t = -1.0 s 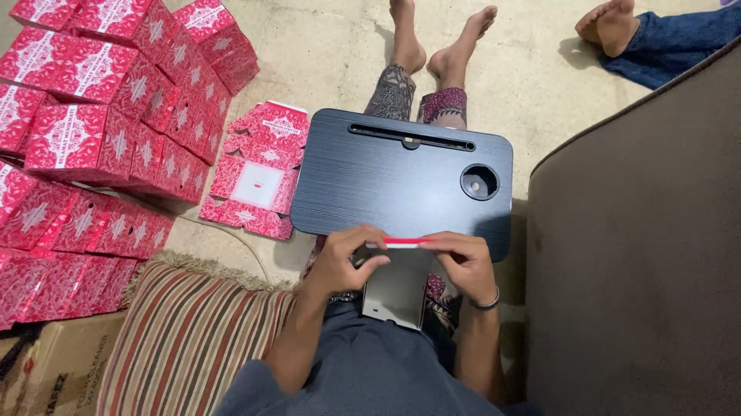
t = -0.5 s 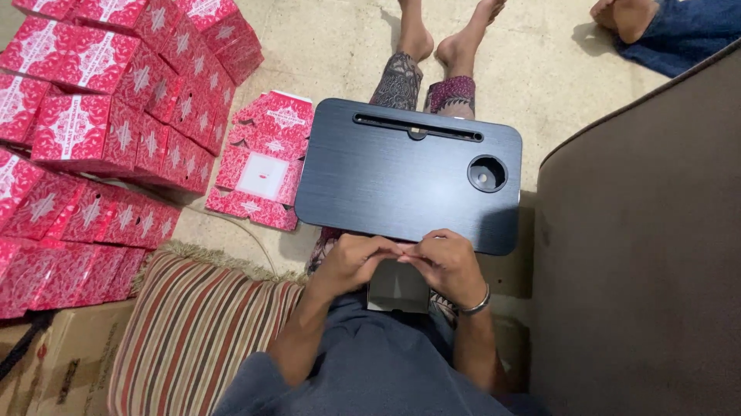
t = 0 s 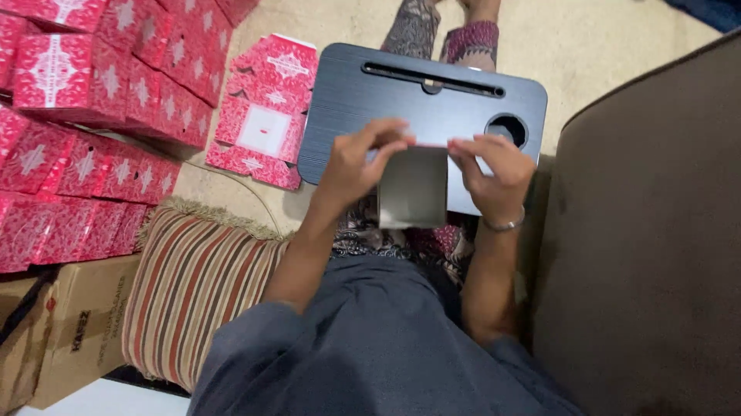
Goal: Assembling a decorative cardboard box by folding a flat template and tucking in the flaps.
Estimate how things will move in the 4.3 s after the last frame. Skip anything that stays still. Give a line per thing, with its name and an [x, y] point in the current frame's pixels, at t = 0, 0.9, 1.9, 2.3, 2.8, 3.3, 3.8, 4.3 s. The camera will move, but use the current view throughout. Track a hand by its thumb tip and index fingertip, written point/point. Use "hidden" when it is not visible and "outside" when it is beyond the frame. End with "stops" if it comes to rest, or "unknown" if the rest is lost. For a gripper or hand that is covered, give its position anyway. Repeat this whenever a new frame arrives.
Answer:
pink patterned cardboard box: [413, 185] [417, 166] [418, 167] [417, 166] [417, 163] [393, 143] [381, 143] [381, 143]
left hand: [409, 144]/[413, 123] [385, 154]/[383, 132] [382, 153]/[380, 134] [380, 157]/[381, 139] [377, 161]/[380, 139] [380, 161]/[377, 147] [365, 176]/[365, 177] [367, 181]/[363, 173]
right hand: [450, 145]/[451, 139] [452, 180]/[459, 179] [449, 178]/[457, 176] [449, 181]/[459, 176] [440, 181]/[455, 174] [422, 172]/[425, 156] [403, 176]/[407, 171] [406, 169]/[411, 157]

